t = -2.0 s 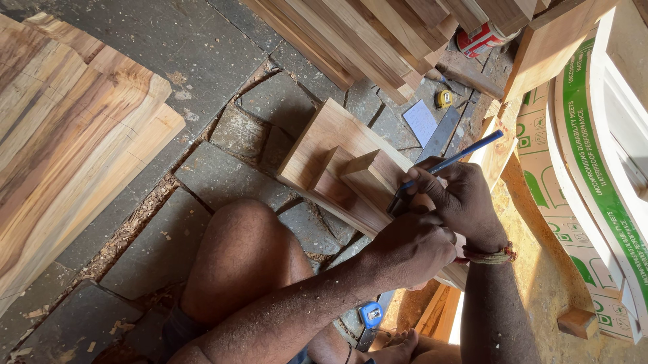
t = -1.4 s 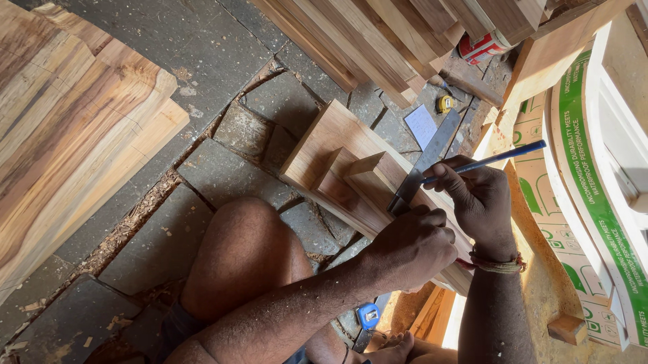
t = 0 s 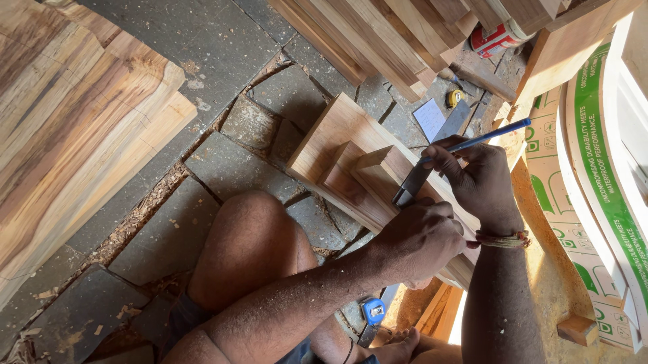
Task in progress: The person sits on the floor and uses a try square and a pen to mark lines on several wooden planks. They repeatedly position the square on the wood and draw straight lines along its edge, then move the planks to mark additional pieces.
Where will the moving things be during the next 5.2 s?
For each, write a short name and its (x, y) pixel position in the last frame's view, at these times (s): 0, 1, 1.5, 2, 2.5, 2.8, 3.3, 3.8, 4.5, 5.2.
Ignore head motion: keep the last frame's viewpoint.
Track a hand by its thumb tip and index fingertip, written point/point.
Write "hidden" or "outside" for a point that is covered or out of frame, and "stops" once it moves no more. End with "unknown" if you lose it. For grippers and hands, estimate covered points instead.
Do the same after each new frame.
metal try square: (437, 142) (481, 197) (480, 202) (497, 237) (502, 239) (503, 239) (505, 240) (504, 240) (506, 243) (508, 245)
blue ballpoint pen: (476, 141) (534, 294) (535, 299) (530, 286) (528, 273) (531, 275) (530, 274) (526, 267) (509, 289) (542, 288)
left hand: (453, 246)/(438, 246) (434, 225)/(450, 196) (432, 233)/(450, 220) (452, 262)/(460, 260) (453, 262)/(470, 263) (453, 261)/(468, 262) (456, 263)/(471, 261) (456, 262)/(470, 260) (457, 267)/(474, 265) (460, 270)/(475, 270)
right hand: (432, 152)/(429, 154) (523, 276)/(501, 261) (521, 282)/(504, 265) (510, 274)/(485, 271) (514, 266)/(493, 266) (516, 267)/(496, 266) (515, 266)/(495, 266) (511, 262)/(490, 263) (506, 265)/(501, 259) (521, 281)/(505, 276)

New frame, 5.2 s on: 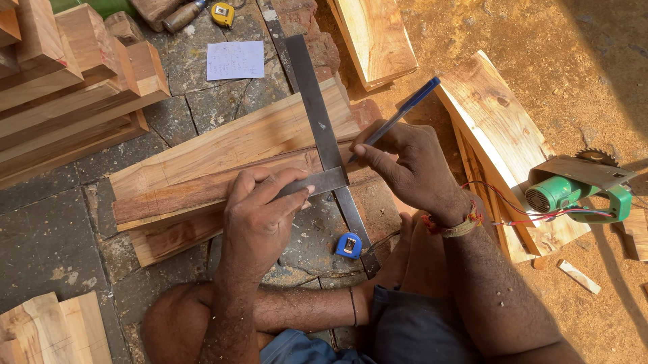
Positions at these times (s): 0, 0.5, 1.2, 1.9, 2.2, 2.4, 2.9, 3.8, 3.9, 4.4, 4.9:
metal try square: (322, 127) (321, 126) (322, 125) (323, 127) (317, 132) (210, 119) outside (280, 162) (281, 157) (289, 148) (290, 148)
blue ballpoint pen: (393, 120) (385, 120) (376, 122) (394, 170) (408, 156) (348, 181) (241, 203) (387, 164) (386, 144) (340, 135) (338, 138)
narrow two-tone wooden plank: (242, 178) (242, 178) (242, 178) (242, 178) (242, 178) (251, 176) (256, 186) (231, 198) stops
left hand: (306, 201)/(312, 190) (307, 202)/(314, 189) (307, 199)/(315, 189) (307, 199)/(315, 189) (297, 197)/(303, 190) (215, 210)/(209, 204) (48, 270)/(20, 267) (273, 228)/(274, 219) (280, 220)/(281, 212) (284, 215)/(291, 202) (289, 216)/(295, 201)
right hand: (356, 149)/(357, 149) (351, 149)/(351, 150) (346, 150)/(346, 149) (360, 172)/(354, 167) (384, 134)/(371, 115) (321, 166)/(315, 144) (244, 202)/(218, 179) (356, 152)/(344, 136) (351, 152)/(341, 147) (314, 159)/(320, 164) (311, 161)/(319, 167)

